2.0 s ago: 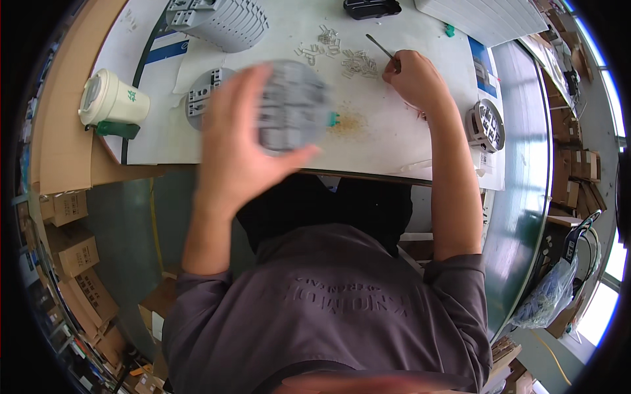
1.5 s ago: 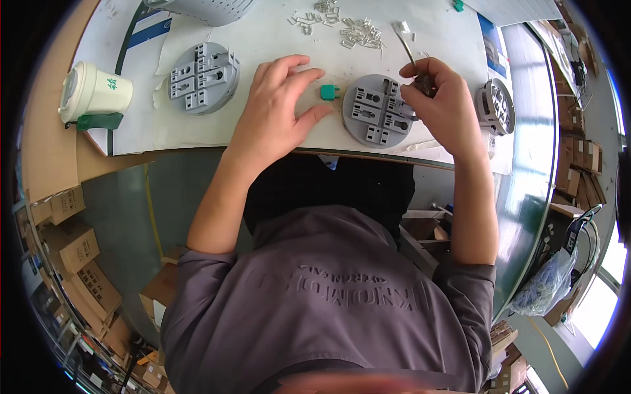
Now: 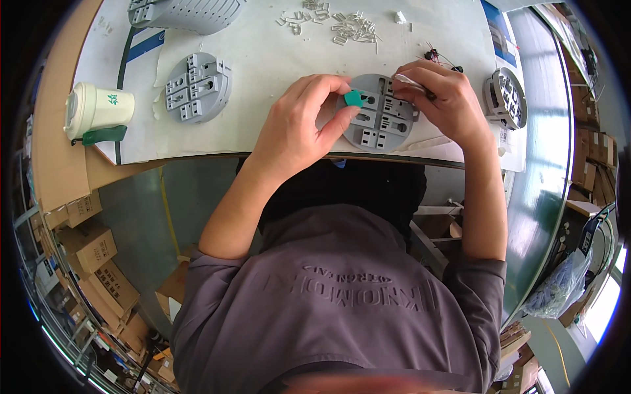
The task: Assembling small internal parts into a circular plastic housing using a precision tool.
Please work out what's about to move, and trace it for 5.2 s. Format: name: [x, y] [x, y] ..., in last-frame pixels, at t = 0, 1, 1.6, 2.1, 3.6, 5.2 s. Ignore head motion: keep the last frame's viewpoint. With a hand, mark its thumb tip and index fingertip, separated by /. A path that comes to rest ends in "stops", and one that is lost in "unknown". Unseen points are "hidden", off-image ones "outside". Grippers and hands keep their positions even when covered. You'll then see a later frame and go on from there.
slim metal hand tool: [417, 87] [391, 145] [476, 120] [465, 137] [481, 177] [380, 114]
small green plug: [353, 98] [385, 87] [387, 87] [389, 87] hidden hidden
black component with red wires: hidden hidden [434, 111] [410, 123] hidden hidden
left hand: [349, 111]/[347, 87] [370, 98]/[380, 86] [404, 92]/[422, 71] [397, 138]/[397, 129] [374, 141]/[393, 79] [381, 154]/[379, 66]
right hand: [406, 86]/[395, 75] [405, 133]/[403, 114] [437, 130]/[440, 115] [405, 139]/[411, 123] [464, 148]/[465, 117] [416, 130]/[389, 114]

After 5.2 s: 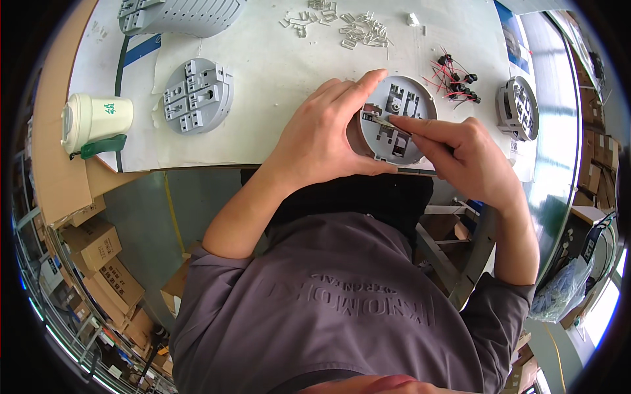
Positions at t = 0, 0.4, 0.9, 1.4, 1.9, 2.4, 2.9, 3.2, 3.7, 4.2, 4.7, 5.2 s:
slim metal hand tool: [390, 124] [393, 130] [405, 128] [414, 132] [416, 143] [423, 145] [421, 149] [408, 137] [408, 132] [407, 122] [409, 124] [403, 118]
right hand: [426, 143]/[400, 125] [424, 150]/[400, 130] [427, 135]/[402, 125] [435, 142]/[422, 137] [423, 138]/[414, 150] [420, 126]/[411, 144] [419, 131]/[408, 148] [419, 145]/[411, 146] [428, 150]/[418, 137] [421, 133]/[415, 127] [425, 126]/[428, 125] [425, 132]/[428, 132]

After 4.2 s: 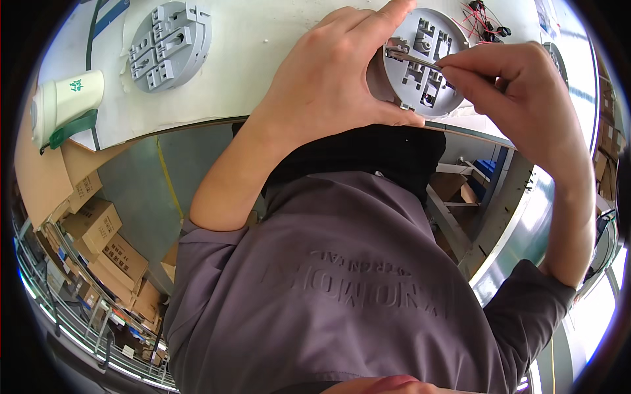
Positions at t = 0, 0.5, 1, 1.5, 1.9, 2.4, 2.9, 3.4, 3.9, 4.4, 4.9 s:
round gray plastic housing: [426, 63] [422, 78] [425, 70] [427, 71] [427, 77] [431, 76] [425, 80] [444, 62] [605, 107] [591, 103] [574, 90]
slim metal hand tool: [434, 66] [439, 68] [433, 59] [434, 66] [440, 76] [437, 72] [444, 73] [398, 92] [579, 95] [567, 100] [537, 50]
round gray plastic housing: [555, 59] [555, 59] [555, 59] [555, 59] [555, 59] [555, 59] [555, 59] [555, 59] [555, 59] [552, 80] [548, 73]
left hand: [419, 110]/outside [417, 108]/outside [417, 112]/outside [417, 112]/outside [424, 112]/outside [425, 113]/outside [419, 104]/outside [381, 103]/[403, 9] [359, 41]/[372, 27] [359, 42]/[372, 29] [368, 41]/[379, 22]
right hand: [452, 82]/[444, 74] [460, 73]/[462, 72] [461, 79]/[463, 80] [454, 77]/[457, 84] [455, 94]/[454, 99] [448, 85]/[450, 97] [450, 86]/[452, 96] [428, 116]/[430, 96] [546, 104]/[559, 106] [534, 89]/[560, 59] [528, 98]/[550, 59]

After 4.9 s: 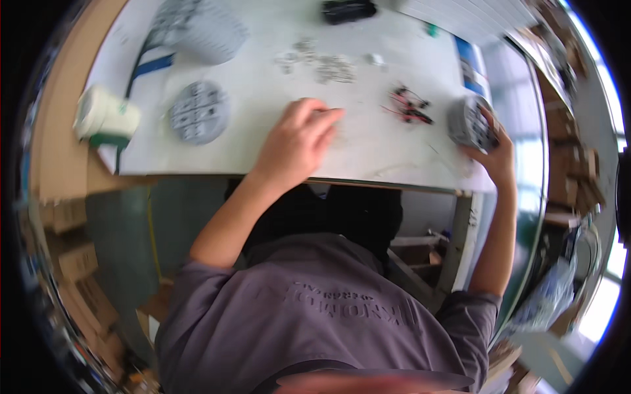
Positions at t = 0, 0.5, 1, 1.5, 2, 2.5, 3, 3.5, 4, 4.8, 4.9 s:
round gray plastic housing: [479, 124] [526, 177] [511, 191] stops
slim metal hand tool: [459, 108] [412, 78] [359, 53] [361, 76] [421, 24] [367, 79] [408, 35] [365, 54] [382, 54] [393, 47] [413, 30]
round gray plastic housing: [462, 122] [515, 176] [504, 192] [504, 192] hidden hidden hidden hidden hidden hidden hidden
round gray plastic housing: [199, 111] [195, 117] [241, 135] [340, 160] [336, 143] [341, 147] [342, 147] [344, 143] stops
small white plastic piece: [375, 59] [375, 59] [375, 59] [375, 59] [375, 59] [375, 59] [375, 59] [375, 59] [375, 59] [379, 56] [388, 46]
left hand: [326, 130]/[333, 116] [202, 143]/[182, 85] [256, 175]/[237, 94] [337, 190]/[349, 124] [334, 178]/[339, 115] [341, 182]/[345, 121] [346, 182]/[343, 120] [347, 178]/[346, 119] [347, 176]/[341, 117] stops
right hand: [463, 152]/[478, 110] [532, 176]/[543, 170] [360, 79]/[363, 75] [362, 88]/[362, 86] [419, 45]/[420, 42] [376, 88]/[376, 88] [413, 51]/[416, 51] [364, 73]/[366, 73] [392, 69]/[397, 73] [378, 65]/[402, 66] [401, 50]/[422, 58]

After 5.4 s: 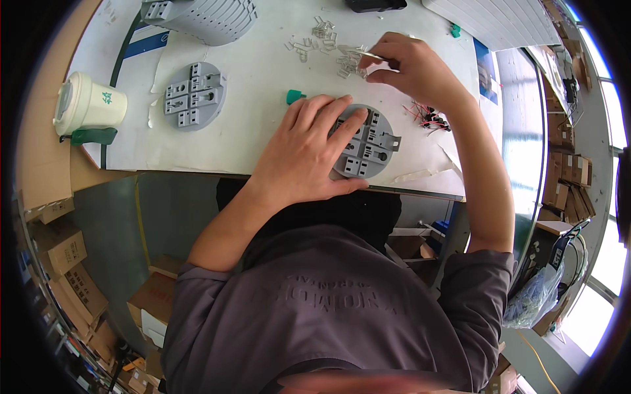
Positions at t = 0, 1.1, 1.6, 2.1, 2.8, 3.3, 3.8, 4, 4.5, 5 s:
slim metal hand tool: [380, 58] [401, 89] [415, 108] [371, 160] [437, 163] [458, 149] [420, 219] [411, 184] [381, 151] [398, 147]
small green plug: [294, 97] [351, 136] [348, 141] [350, 136] [370, 125] [374, 122] stops
black component with red wires: hidden hidden hidden hidden hidden [432, 155] [380, 197] [385, 166] hidden hidden
left hand: [364, 177]/[363, 114] [355, 145]/[355, 123] [357, 147]/[354, 126] [350, 147]/[352, 125] [360, 135]/[366, 118] [412, 150]/[428, 126] [364, 193]/[364, 187] [358, 163]/[354, 158] [361, 151]/[355, 146] [363, 150]/[360, 142]
right hand: [378, 69]/[375, 63] [385, 117]/[389, 125] [385, 136]/[391, 125] [374, 150]/[378, 137] [417, 142]/[424, 132] [430, 164]/[433, 155] [376, 199]/[382, 184] [385, 178]/[388, 165] [398, 162]/[393, 154] [404, 159]/[400, 152]

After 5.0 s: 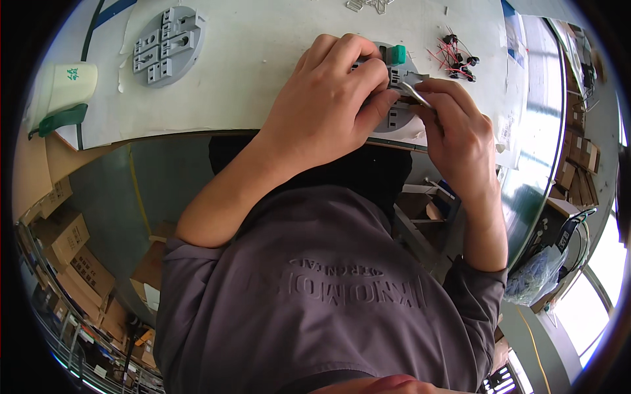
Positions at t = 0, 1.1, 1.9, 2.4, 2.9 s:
slim metal hand tool: [418, 97] [512, 126] [389, 97] [370, 92] [363, 87]
round gray plastic housing: [388, 86] [371, 121] [370, 85] stops
left hand: [376, 98]/[373, 88] [384, 149]/[426, 56] [358, 135]/[362, 34] [360, 135]/[369, 35] [363, 135]/[368, 36]
right hand: [425, 112]/[421, 102] [479, 98]/[473, 82] [425, 123]/[396, 86] [417, 109]/[383, 88] [421, 95]/[375, 69]

